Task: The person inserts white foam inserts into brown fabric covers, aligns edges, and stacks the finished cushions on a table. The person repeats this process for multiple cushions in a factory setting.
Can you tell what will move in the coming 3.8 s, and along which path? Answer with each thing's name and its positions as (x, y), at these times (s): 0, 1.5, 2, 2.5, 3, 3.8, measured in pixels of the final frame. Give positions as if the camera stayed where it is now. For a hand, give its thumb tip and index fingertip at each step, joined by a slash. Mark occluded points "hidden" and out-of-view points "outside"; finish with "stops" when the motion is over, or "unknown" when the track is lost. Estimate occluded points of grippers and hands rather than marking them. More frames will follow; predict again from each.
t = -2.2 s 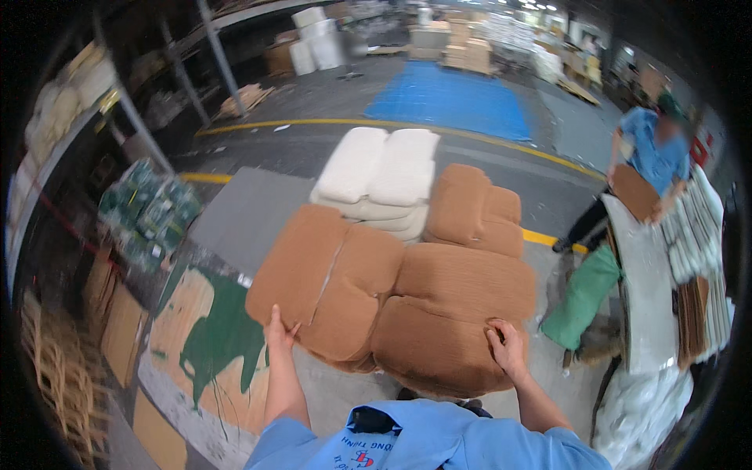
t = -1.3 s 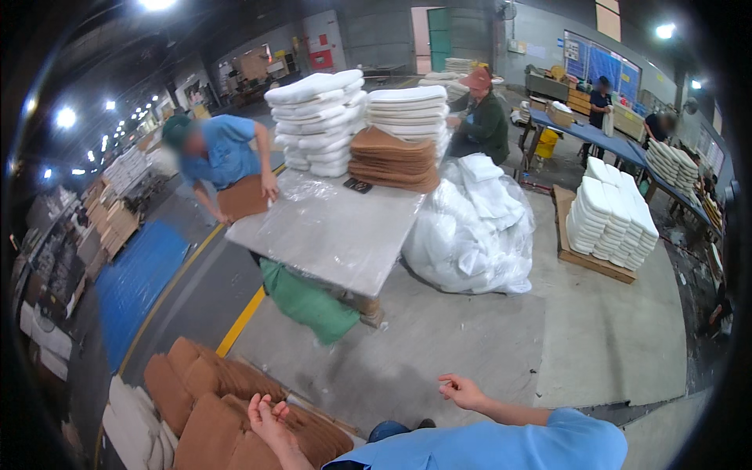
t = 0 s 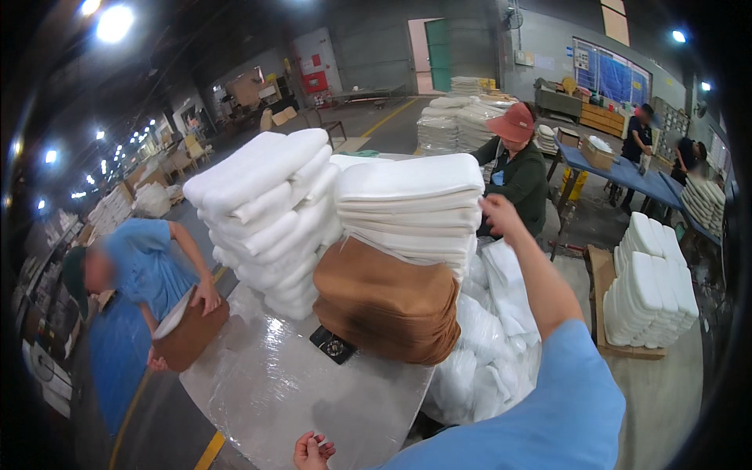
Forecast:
white foam insert: (409, 175) outside outside outside outside outside
left hand: (311, 438)/(312, 432) outside outside outside outside outside
right hand: (476, 199)/(481, 200) outside/(400, 456) (407, 455)/(413, 443) (406, 430)/(411, 438) (410, 417)/(400, 432) (420, 443)/(417, 452)

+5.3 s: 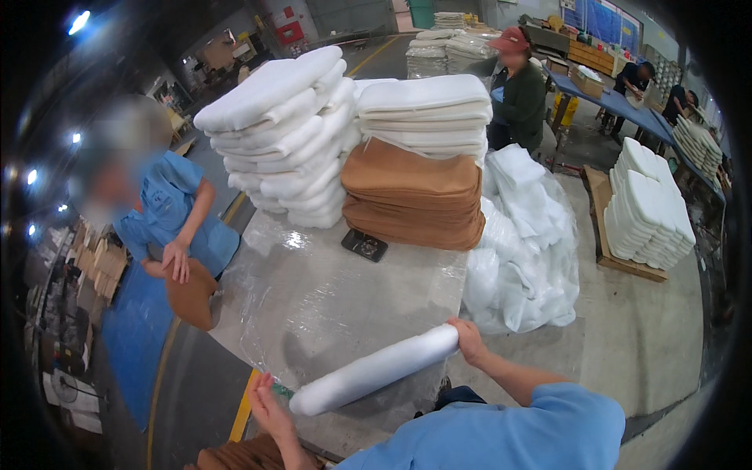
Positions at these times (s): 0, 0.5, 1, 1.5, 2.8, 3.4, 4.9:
white foam insert: (376, 369) (381, 368) (375, 373) (365, 382) (359, 411) (257, 454) (257, 454)
brown fabric cover: (411, 170) (408, 175) (403, 171) (415, 285) (416, 278) (414, 280) (416, 346)
left hand: (268, 385)/(268, 374) (377, 390)/(365, 357) (379, 391)/(367, 361) (383, 386)/(373, 361) (395, 399)/(382, 369) (333, 314)/(332, 301) (309, 411)/(313, 396)
right hand: (450, 315)/(441, 329) (438, 196)/(441, 193) (420, 181)/(426, 182) (447, 323)/(450, 319) (427, 276)/(411, 258) (459, 298)/(453, 288) (312, 378)/(324, 377)

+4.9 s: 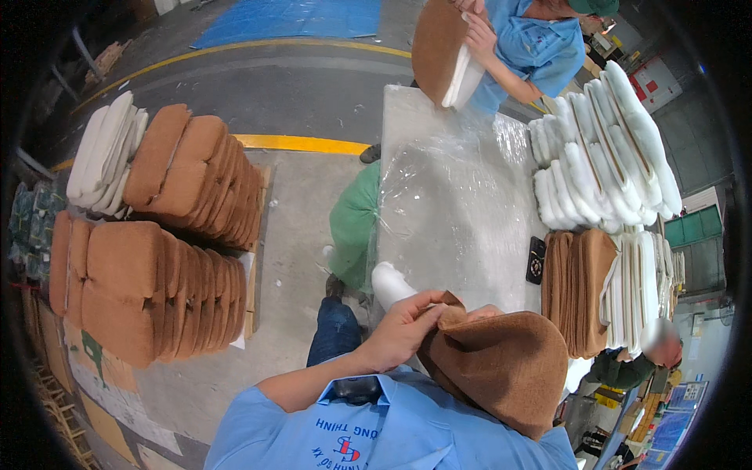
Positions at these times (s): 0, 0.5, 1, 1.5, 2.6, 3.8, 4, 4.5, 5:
brown fabric cover: (496, 364) (490, 363) (464, 334) (437, 311) (444, 325) (463, 373) (473, 388) (450, 411) (459, 417)
left hand: (443, 309)/(459, 304) (440, 310)/(451, 305) (389, 288)/(403, 286) (366, 266)/(377, 266) (372, 290)/(383, 279) (418, 206)/(429, 216) (491, 340)/(499, 362) (463, 389)/(454, 380) (460, 400)/(449, 390)
right hand: (493, 305)/(471, 301) (459, 313)/(455, 315) (432, 286)/(423, 289) (399, 250)/(395, 252) (513, 407)/(518, 406) (449, 446)/(459, 437) (444, 441)/(460, 435) (437, 442)/(449, 445) (447, 444)/(455, 435)

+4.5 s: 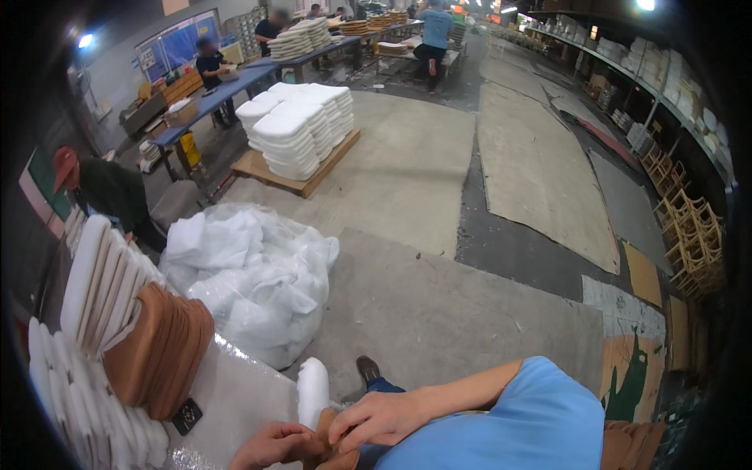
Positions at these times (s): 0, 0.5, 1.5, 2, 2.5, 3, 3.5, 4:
brown fabric cover: (331, 444) (324, 436) (311, 461) (309, 466) (304, 467) stops
left hand: (308, 436)/(313, 440) (313, 420)/(320, 433) (320, 417)/(306, 430) (318, 419)/(316, 426) (326, 424)/(323, 432) (328, 432)/(330, 437) (321, 421)/(332, 422) (327, 416)/(333, 426)
right hand: (359, 443)/(349, 449) (353, 468)/outside (324, 421)/(325, 417) (336, 423)/(343, 421) (336, 416)/(336, 415) (334, 419)/(332, 423) (342, 433)/(333, 418) (340, 417)/(318, 397)

